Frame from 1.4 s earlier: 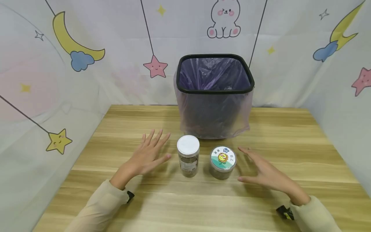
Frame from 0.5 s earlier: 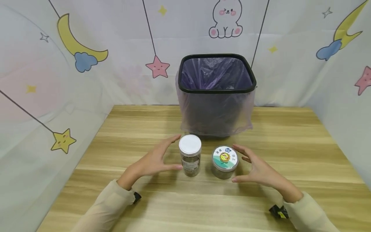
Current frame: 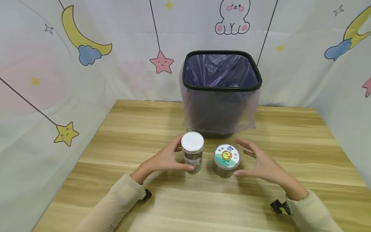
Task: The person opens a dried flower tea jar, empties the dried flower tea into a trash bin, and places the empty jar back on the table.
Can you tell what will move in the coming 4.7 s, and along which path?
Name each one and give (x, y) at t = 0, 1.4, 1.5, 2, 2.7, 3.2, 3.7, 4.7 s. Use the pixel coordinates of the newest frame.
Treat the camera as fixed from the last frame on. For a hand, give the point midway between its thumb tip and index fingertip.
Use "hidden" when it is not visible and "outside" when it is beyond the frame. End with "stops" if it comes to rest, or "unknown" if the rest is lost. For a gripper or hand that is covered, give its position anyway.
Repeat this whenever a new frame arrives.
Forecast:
clear plastic jar with floral label: (192, 156) (194, 155) (195, 155) (200, 152) (199, 151) (198, 153) (196, 154) (194, 152)
white round jar lid: (192, 141) (195, 140) (196, 140) (206, 140) (214, 143) (216, 147) (214, 150) (213, 149)
dried flower tea: (193, 165) (194, 164) (194, 164) (195, 158) (192, 154) (190, 152) (188, 153) (186, 151)
left hand: (189, 149) (194, 154) (195, 153) (200, 152) (203, 154) (203, 155) (201, 157) (199, 155)
right hand: (231, 154) (213, 144) (212, 143) (209, 143) (208, 144) (209, 149) (208, 152) (205, 150)

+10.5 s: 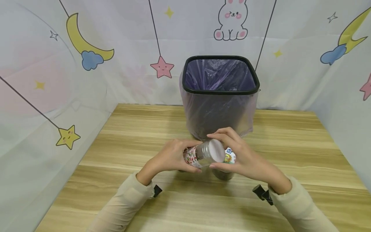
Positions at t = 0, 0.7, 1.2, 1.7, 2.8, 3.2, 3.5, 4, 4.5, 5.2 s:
clear plastic jar with floral label: (195, 155) (195, 155) (195, 155) (194, 155) (195, 156) (195, 155) (195, 156) (194, 156) (192, 153) (190, 150)
white round jar lid: (216, 150) (216, 152) (218, 153) (224, 150) (252, 152) (254, 160) (255, 165) (255, 168) stops
left hand: (199, 158) (200, 158) (200, 159) (199, 159) (199, 159) (198, 159) (198, 160) (198, 160) (196, 157) (193, 153)
right hand: (206, 152) (208, 153) (213, 155) (218, 152) (244, 153) (246, 162) (247, 166) (247, 169) (243, 166) (252, 127)

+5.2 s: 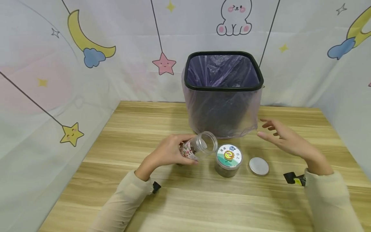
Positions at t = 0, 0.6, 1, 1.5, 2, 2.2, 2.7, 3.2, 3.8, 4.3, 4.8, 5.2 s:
clear plastic jar with floral label: (192, 148) (190, 147) (187, 142) (177, 130) (163, 114) (160, 101) (160, 82) (162, 70) (171, 61) (173, 59) stops
dried flower tea: (185, 149) (183, 149) (180, 146) (172, 136) (161, 124) (156, 111) (154, 89) (156, 76) (165, 65) (171, 66) (176, 67) (181, 67)
left hand: (195, 151) (192, 150) (189, 144) (180, 132) (165, 114) (161, 103) (163, 84) (164, 72) (170, 62) (174, 60) (177, 58) (178, 58)
right hand: (255, 124) (262, 83) (250, 71) (246, 73) stops

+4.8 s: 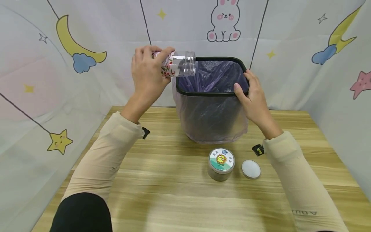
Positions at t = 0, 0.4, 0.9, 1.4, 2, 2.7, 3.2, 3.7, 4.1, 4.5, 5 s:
dried flower tea: (167, 72) (173, 72) (176, 72) (179, 73) (179, 72) (180, 72) (183, 75) (183, 77) (183, 76) (182, 76) (185, 76)
left hand: (168, 64) (169, 63) (170, 61) (169, 59) (170, 54) (168, 54) (172, 56) stops

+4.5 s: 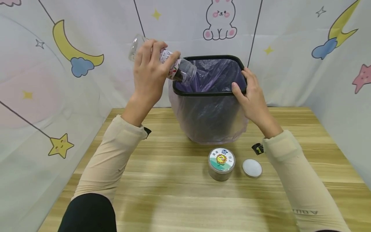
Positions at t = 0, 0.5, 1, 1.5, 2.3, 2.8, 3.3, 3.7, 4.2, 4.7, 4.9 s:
clear plastic jar with floral label: (162, 59) (164, 60) (165, 60) (166, 60) (168, 61) (167, 59) (167, 57) stops
left hand: (167, 56) (168, 56) (170, 56) (171, 56) (171, 57) (172, 56) (174, 56) (175, 58) stops

